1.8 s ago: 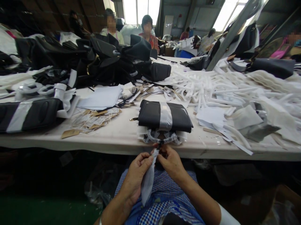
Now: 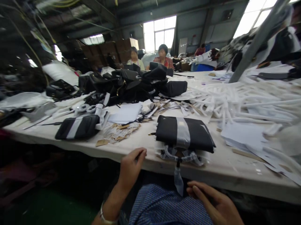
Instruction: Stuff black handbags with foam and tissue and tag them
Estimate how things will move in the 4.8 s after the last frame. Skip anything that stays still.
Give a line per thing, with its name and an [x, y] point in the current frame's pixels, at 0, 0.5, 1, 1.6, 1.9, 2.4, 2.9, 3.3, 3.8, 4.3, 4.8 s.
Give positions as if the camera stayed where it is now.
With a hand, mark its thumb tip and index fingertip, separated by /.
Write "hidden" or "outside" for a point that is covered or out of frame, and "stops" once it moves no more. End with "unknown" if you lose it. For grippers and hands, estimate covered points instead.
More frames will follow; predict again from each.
brown hang tag with string: hidden hidden [126, 129] [127, 114] [133, 119] [168, 146] [192, 167] [196, 187] [205, 190] [199, 185] [192, 186]
left hand: [143, 151]/[145, 150] [130, 130]/[126, 131] [128, 124]/[126, 126] [120, 89]/[120, 91] [124, 80]/[129, 81] [156, 92]/[161, 90] [183, 132]/[173, 111] [183, 150]/[172, 130] [183, 168]/[180, 154] [181, 155]/[186, 155] [179, 153]/[183, 158]

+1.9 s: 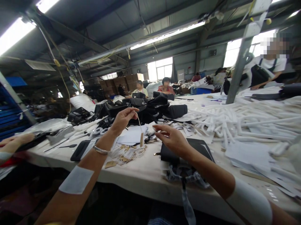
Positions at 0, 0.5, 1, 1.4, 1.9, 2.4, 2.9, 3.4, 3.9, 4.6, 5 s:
brown hang tag with string: [142, 139] [169, 160] [191, 181] [199, 204] [209, 210] [206, 208] [199, 209] [206, 213] [198, 201] [200, 185] [203, 188]
left hand: [136, 112]/[139, 111] [157, 120]/[161, 118] [179, 149]/[173, 132] [183, 167]/[175, 149] [186, 185]/[183, 172] [185, 174]/[189, 175] [184, 172]/[188, 179] [186, 169]/[185, 171] [185, 173]/[190, 174] [193, 184]/[196, 177] [196, 188]/[202, 188]
right hand: [155, 133]/[152, 126] [167, 135]/[162, 137] [180, 156]/[176, 158] [184, 170]/[180, 174] [206, 185]/[203, 194] [201, 193]/[198, 198] [191, 179]/[188, 188] [194, 182]/[189, 183] [202, 202]/[197, 192] [196, 184]/[190, 179] [196, 189]/[189, 179]

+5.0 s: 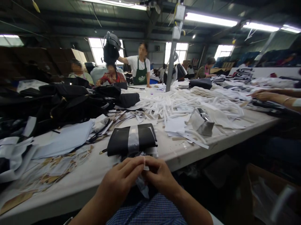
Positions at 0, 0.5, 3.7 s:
brown hang tag with string: [146, 167] [136, 177] hidden
left hand: [140, 172]/[145, 168] [128, 187]/[130, 188] unknown
right hand: [141, 171]/[136, 165] [144, 177]/[141, 174] [155, 110]/[153, 109]

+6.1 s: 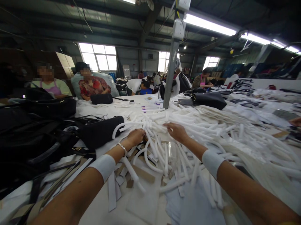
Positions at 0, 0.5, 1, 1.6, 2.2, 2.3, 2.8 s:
left hand: [147, 138]/[146, 135] [151, 148]/[152, 146] [146, 150]/[152, 146] [151, 142]/[153, 142] [160, 145]/[161, 138] [160, 144]/[162, 137] [158, 143]/[162, 135]
right hand: [167, 130]/[163, 127] [158, 131]/[160, 128] [156, 139]/[156, 137] [173, 118]/[170, 119] [186, 102]/[186, 103] [187, 102]/[187, 102] [173, 110]/[179, 103]

